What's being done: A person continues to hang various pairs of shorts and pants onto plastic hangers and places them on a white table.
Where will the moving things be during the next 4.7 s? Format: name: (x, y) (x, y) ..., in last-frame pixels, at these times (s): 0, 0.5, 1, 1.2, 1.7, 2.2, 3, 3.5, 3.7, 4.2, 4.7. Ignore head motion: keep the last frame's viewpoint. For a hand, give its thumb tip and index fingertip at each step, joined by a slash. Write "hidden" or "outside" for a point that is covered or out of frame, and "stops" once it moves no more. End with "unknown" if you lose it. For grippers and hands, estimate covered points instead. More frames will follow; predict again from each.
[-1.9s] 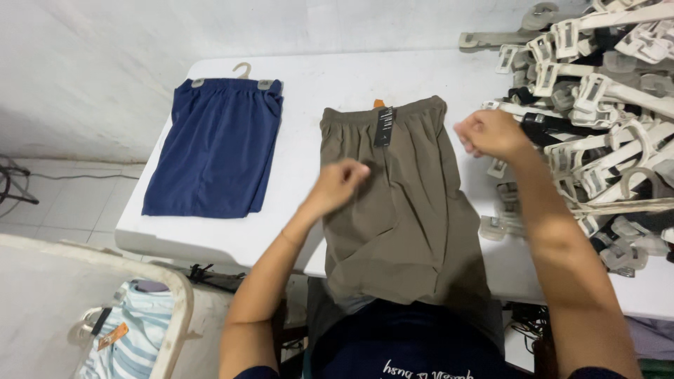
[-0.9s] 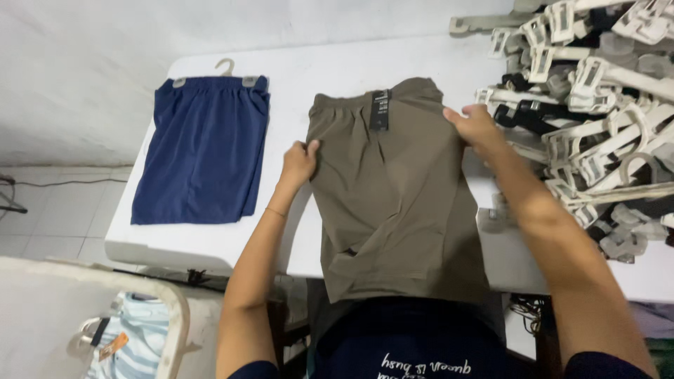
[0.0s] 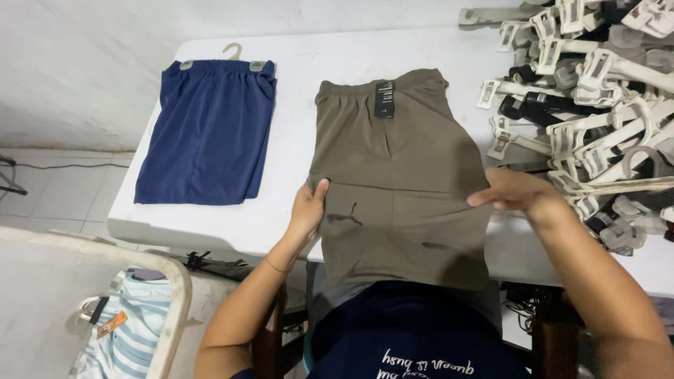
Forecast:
olive-brown shorts: (398, 181) (391, 185) (399, 187) (402, 186) (401, 177) (407, 179) (400, 179) (403, 197) (407, 198) (429, 205) (466, 167)
left hand: (337, 175)/(332, 181) (348, 256)/(348, 243) (334, 240)/(321, 244) (397, 200)/(404, 177) (376, 146)/(365, 129) (357, 131)/(341, 114) (345, 92)/(339, 90) (334, 189)/(337, 172) (338, 168)/(328, 162) (384, 155)/(376, 130) (552, 173)/(553, 144)
right hand: (473, 215)/(467, 207) (440, 269)/(429, 238) (445, 192)/(453, 192) (392, 145)/(395, 123) (407, 114)/(426, 94) (407, 202)/(407, 164) (431, 81)/(439, 77) (461, 179)/(449, 168) (461, 169)/(464, 167) (453, 161)/(460, 143) (574, 159)/(584, 147)

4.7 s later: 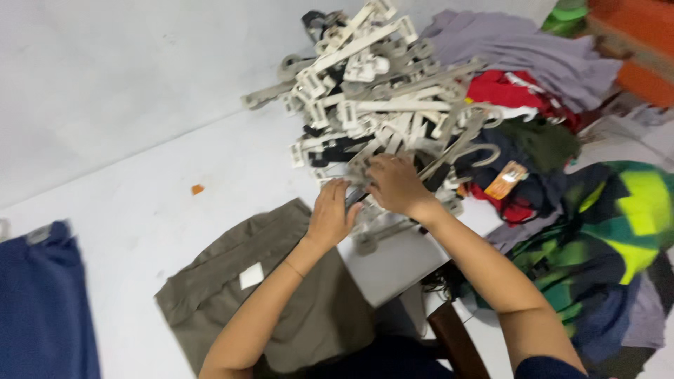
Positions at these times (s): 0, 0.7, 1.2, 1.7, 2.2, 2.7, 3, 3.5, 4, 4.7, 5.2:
olive-brown shorts: (269, 300) (269, 300) (269, 300) (269, 300) (269, 300) (269, 300) (250, 329) (233, 342) (239, 338) (252, 321) (267, 310)
translucent clip hanger with yellow marker: hidden (437, 141) (455, 123) (464, 100) (438, 101) (305, 201) (255, 221) (220, 239) (216, 244) (221, 239) (230, 233)
left hand: (361, 204)/(350, 183) (444, 159)/(448, 138) (451, 131)/(453, 123) (442, 106)/(437, 104) (382, 135)/(369, 117) (244, 261)/(227, 234) (177, 282)/(162, 287) (170, 311)/(163, 301) (166, 302)/(159, 297) (162, 299)/(156, 288) (276, 194)/(268, 202)
right hand: (367, 188)/(369, 175) (467, 132)/(447, 118) (462, 110)/(450, 106) (460, 83)/(458, 80) (408, 115)/(391, 101) (244, 235)/(244, 225) (186, 260)/(191, 249) (145, 276)/(161, 271) (152, 290)/(164, 284) (183, 264)/(180, 249) (296, 223)/(297, 209)

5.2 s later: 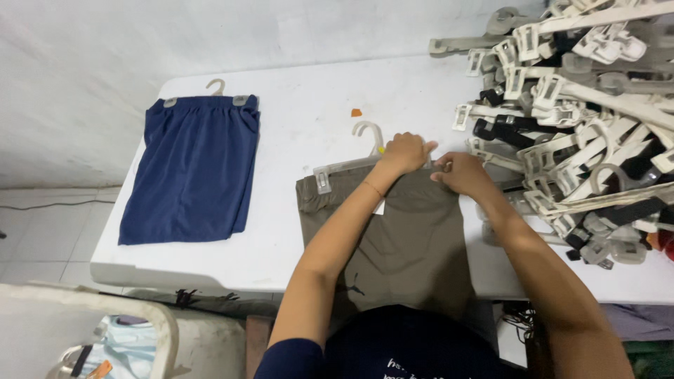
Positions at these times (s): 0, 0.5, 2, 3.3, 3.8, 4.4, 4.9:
olive-brown shorts: (388, 237) (386, 240) (359, 198) (185, 180) stops
translucent clip hanger with yellow marker: (374, 160) (374, 158) (337, 77) (205, 84) (192, 84) (203, 89) (203, 89)
left hand: (432, 143)/(417, 148) (420, 139)/(417, 141) (305, 220)/(303, 201) (94, 254)/(93, 246) (101, 253)/(87, 257) (176, 181)/(154, 191) (264, 177)/(236, 171)
right hand: (434, 179)/(440, 167) (432, 181)/(440, 168) (394, 78)/(397, 68) (247, 88)/(246, 88) (228, 77)/(230, 79) (187, 158)/(185, 145) (268, 176)/(261, 157)

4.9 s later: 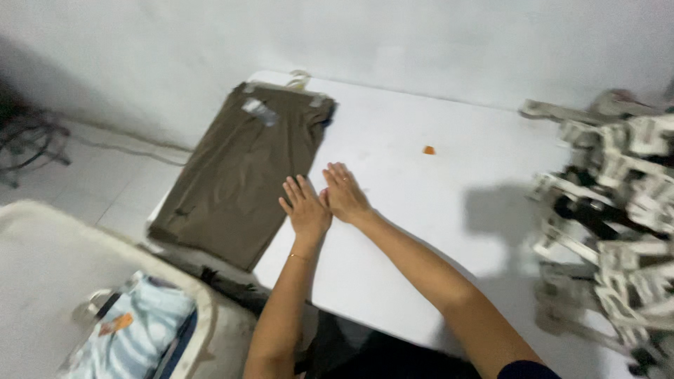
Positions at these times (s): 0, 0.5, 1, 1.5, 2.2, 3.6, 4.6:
green, lime and navy patterned shorts: hidden outside outside outside outside outside (462, 275)
left hand: (324, 191)/(298, 178) (417, 245)/(407, 212) (516, 333)/(525, 296) outside outside outside (443, 226)/(407, 168)
right hand: (326, 191)/(324, 171) (421, 254)/(421, 234) (556, 377)/(546, 347) outside outside outside (504, 214)/(498, 192)

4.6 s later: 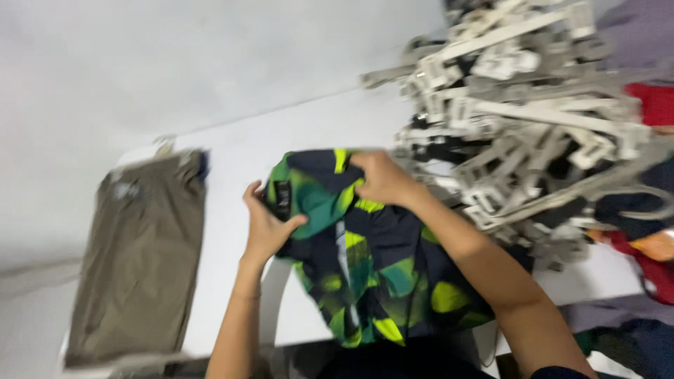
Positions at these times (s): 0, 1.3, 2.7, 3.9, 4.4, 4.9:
green, lime and navy patterned shorts: (369, 247) (369, 247) (355, 251) (330, 240) (339, 247) (336, 237)
left hand: (309, 219)/(261, 183) (323, 230)/(302, 208) (256, 289)/(240, 284) (224, 182)/(206, 171) (268, 201)/(250, 198) (290, 231)/(295, 233)
right hand: (361, 185)/(349, 169) (371, 302)/(362, 290) (383, 254)/(394, 224) (368, 158)/(380, 158) (366, 179)/(371, 153) (363, 229)/(361, 224)

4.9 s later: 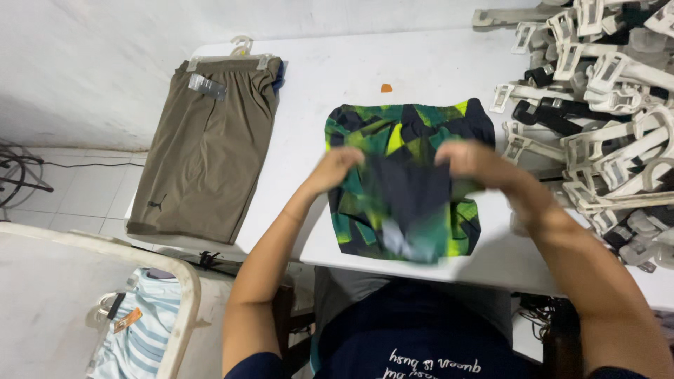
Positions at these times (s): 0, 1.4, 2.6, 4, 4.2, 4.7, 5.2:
green, lime and navy patterned shorts: (405, 181) (403, 200) (396, 198) (416, 206) (415, 206) (409, 211) (407, 210)
left hand: (359, 163)/(363, 168) (353, 236)/(348, 223) (376, 101)/(373, 90) (410, 189)/(413, 178) (399, 297)/(410, 289) (380, 250)/(394, 234) (421, 217)/(392, 191)
right hand: (441, 178)/(438, 173) (449, 189)/(460, 162) (434, 234)/(448, 227) (433, 149)/(431, 143) (494, 198)/(472, 186) (418, 244)/(420, 238) (423, 206)/(421, 188)

